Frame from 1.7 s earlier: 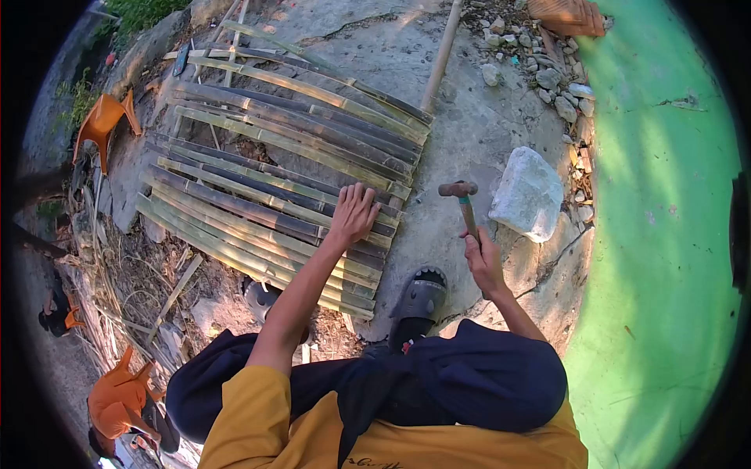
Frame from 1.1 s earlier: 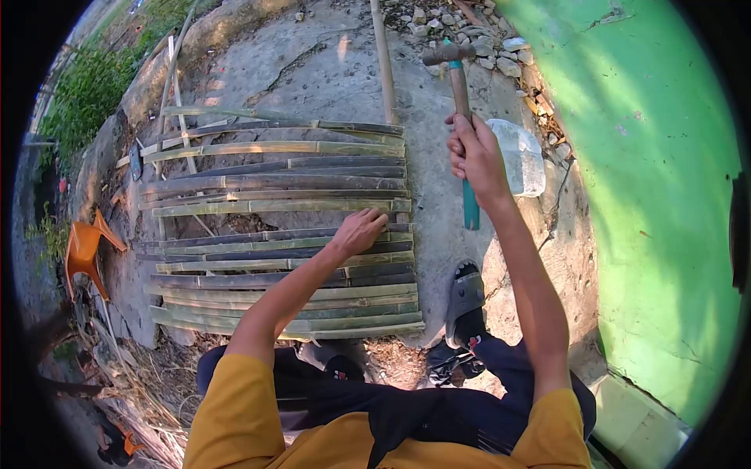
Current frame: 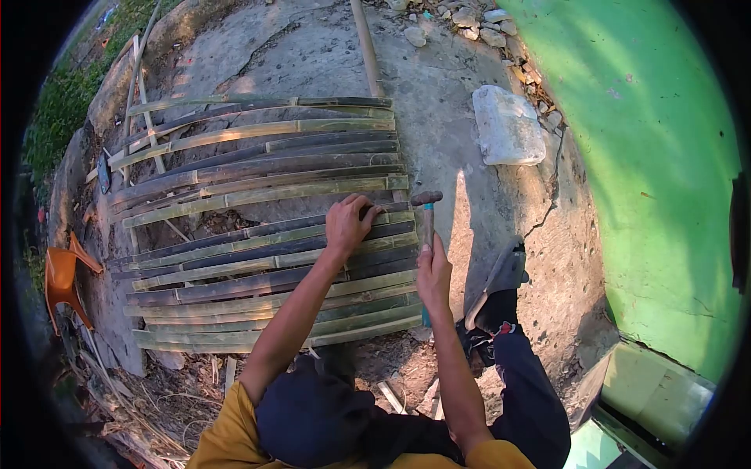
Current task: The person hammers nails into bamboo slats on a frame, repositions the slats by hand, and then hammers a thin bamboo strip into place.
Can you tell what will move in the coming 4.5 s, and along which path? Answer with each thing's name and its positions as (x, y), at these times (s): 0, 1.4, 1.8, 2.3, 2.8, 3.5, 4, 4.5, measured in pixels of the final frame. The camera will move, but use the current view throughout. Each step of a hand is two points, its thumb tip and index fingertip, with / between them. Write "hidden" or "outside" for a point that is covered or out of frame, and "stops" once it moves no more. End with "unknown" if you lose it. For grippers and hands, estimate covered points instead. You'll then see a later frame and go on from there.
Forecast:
hammer with teal handle: (427, 249) (435, 246) (431, 245) (421, 247) (441, 241) (438, 244) (427, 246) (420, 251)
right hand: (429, 242)/(434, 225) (429, 246)/(442, 228) (424, 246)/(440, 226) (416, 244)/(428, 224) (434, 242)/(449, 217) (435, 243)/(439, 227) (424, 244)/(430, 231) (428, 248)/(430, 238)

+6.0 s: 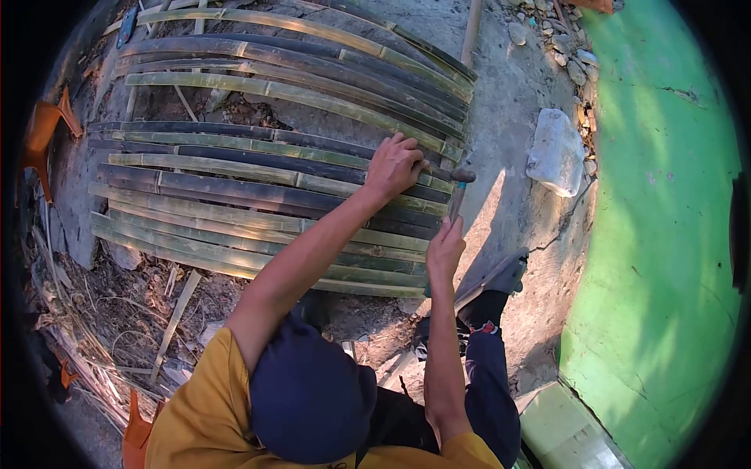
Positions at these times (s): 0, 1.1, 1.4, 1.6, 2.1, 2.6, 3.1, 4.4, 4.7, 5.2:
hammer with teal handle: (449, 223) (455, 224) (459, 226) (467, 242) (476, 255) (476, 246) (461, 220) (463, 212) (455, 219) (469, 218)
left hand: (425, 161)/(417, 158) (427, 162)/(420, 159) (426, 161)/(417, 160) (424, 161)/(417, 158) (444, 179)/(442, 160) (445, 183)/(441, 167) (439, 176)/(434, 149) (440, 154)/(447, 116) stops
right hand: (447, 213)/(450, 217) (453, 215)/(449, 220) (456, 216)/(453, 223) (464, 233)/(456, 239) (480, 244)/(468, 247) (477, 238)/(465, 240) (459, 221)/(460, 213) (459, 218)/(466, 203) (452, 224)/(462, 207) (463, 223)/(465, 213)

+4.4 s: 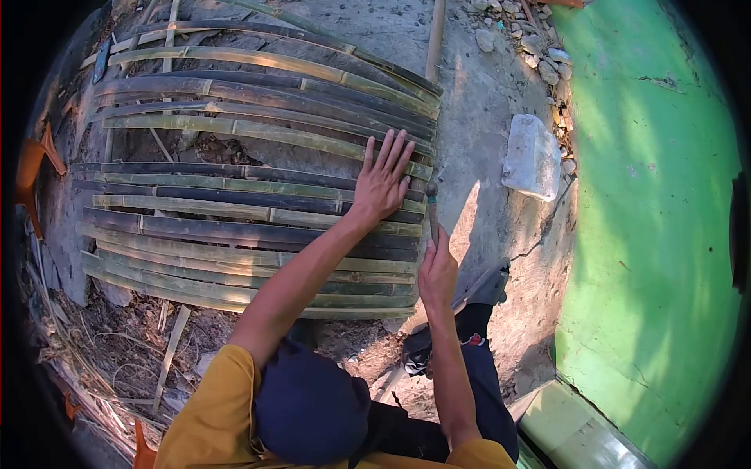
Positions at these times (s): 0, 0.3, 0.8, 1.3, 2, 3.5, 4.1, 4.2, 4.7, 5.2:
hammer with teal handle: (434, 234) (427, 242) (441, 240) (453, 246) (426, 249) (537, 406) (440, 368) (440, 368) (440, 368) hidden
long green bamboo slat: (268, 131) (268, 131) (268, 131) (268, 131) (268, 131) (268, 131) (262, 134) (261, 133) (255, 150) (238, 132)
right hand: (432, 240)/(438, 223) (426, 246)/(435, 227) (436, 243)/(439, 233) (450, 242)/(438, 244) (432, 239)/(428, 247) (537, 396)/(534, 397) (431, 366)/(433, 361) (431, 363)/(432, 359) (435, 353)/(436, 346) (429, 336)/(429, 327)

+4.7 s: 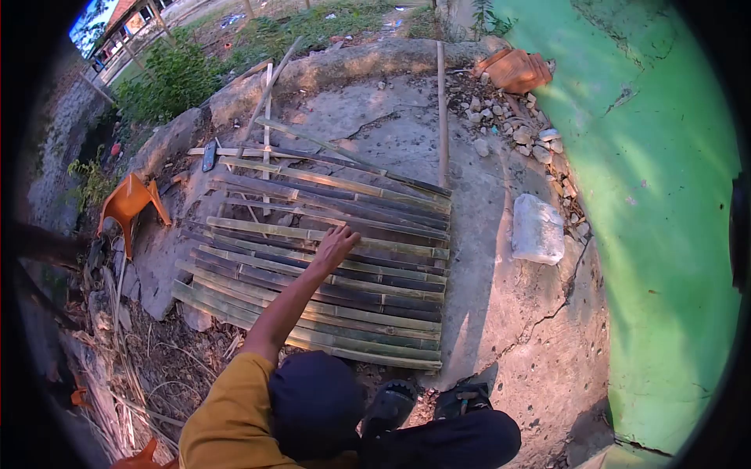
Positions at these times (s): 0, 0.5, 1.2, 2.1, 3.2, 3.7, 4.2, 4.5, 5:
long green bamboo slat: (326, 237) (315, 226) stops
thin green bamboo slat: (222, 388) (222, 388) (222, 388) (217, 383) (319, 249) (330, 252) (330, 255) (327, 254) (323, 252)
left hand: (352, 244)/(356, 235) (350, 235)/(352, 230) (317, 313)/(311, 287) (227, 368)/(223, 363) (221, 219)/(208, 211) (215, 216)/(204, 209) stops
right hand: (466, 412)/(468, 407) (459, 394)/(460, 387) (470, 396)/(469, 387) (464, 338)/(458, 329) (435, 276)/(442, 262) (446, 265)/(454, 256) stops

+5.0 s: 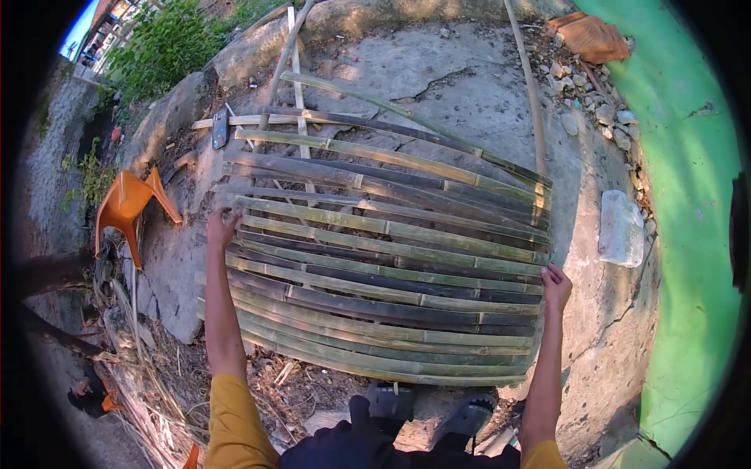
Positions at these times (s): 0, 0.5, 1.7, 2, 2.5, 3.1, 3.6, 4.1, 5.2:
long green bamboo slat: (391, 229) (391, 229) (391, 229) (391, 229) (397, 235) (401, 237) (428, 260) stops
thin green bamboo slat: (391, 249) (395, 249) (401, 249) (402, 251) (397, 250) (403, 253) (423, 271) stops
left hand: (239, 210)/(227, 203) (235, 213)/(229, 206) (232, 211)/(226, 204) (239, 193)/(230, 181) (244, 200)/(236, 196) (245, 204)/(240, 196) (269, 190)/(262, 175) (522, 324)/(530, 302) (531, 287)/(543, 271)
right hand: (543, 267)/(548, 261) (544, 268)/(549, 264) (544, 269)/(549, 263) (544, 269)/(549, 261) (544, 269)/(548, 261) (544, 269)/(549, 261) (596, 282)/(599, 271) (541, 426)/(539, 422) (534, 408)/(533, 409)

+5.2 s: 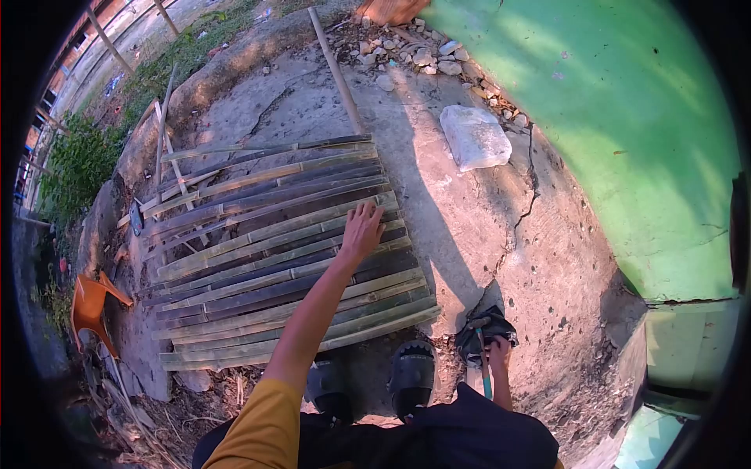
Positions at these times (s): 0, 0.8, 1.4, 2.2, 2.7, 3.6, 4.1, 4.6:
bamboo slat frame: (282, 254) (282, 254) (282, 254) (278, 259) (278, 270) stops
small metal nail: hidden hidden (402, 201) (408, 229) (412, 246) (387, 227) stops
left hand: (382, 222)/(384, 204) (383, 219)/(374, 197) (379, 204)/(373, 194) (380, 218)/(370, 205) (375, 227)/(367, 215) (371, 228)/(369, 219) (374, 229)/(372, 220) (385, 231)/(381, 225)
right hand: (487, 337)/(488, 338) (501, 338)/(498, 333) (404, 198)/(401, 197) (412, 258)/(413, 248) (414, 246)/(412, 238) (389, 226)/(390, 224) stops

